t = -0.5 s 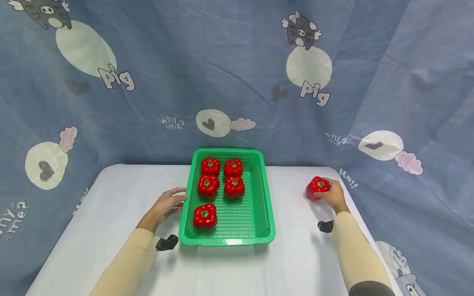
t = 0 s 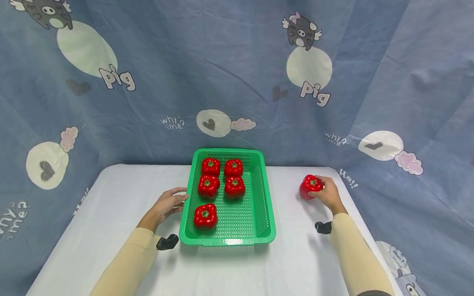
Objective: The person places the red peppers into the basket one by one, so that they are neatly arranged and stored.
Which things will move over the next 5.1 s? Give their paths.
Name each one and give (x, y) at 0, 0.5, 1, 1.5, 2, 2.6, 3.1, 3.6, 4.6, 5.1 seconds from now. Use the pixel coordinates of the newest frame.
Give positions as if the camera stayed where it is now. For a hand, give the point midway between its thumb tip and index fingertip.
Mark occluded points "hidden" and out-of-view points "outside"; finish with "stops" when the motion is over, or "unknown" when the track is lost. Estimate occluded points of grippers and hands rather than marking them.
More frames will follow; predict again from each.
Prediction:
red bell pepper: (311, 187) (302, 186) (296, 189) (294, 190) (290, 188) (284, 187) (274, 186) (262, 188) (243, 200) (238, 206)
right hand: (305, 184) (296, 183) (289, 186) (287, 187) (284, 185) (277, 184) (267, 183) (253, 186) (235, 199) (229, 205)

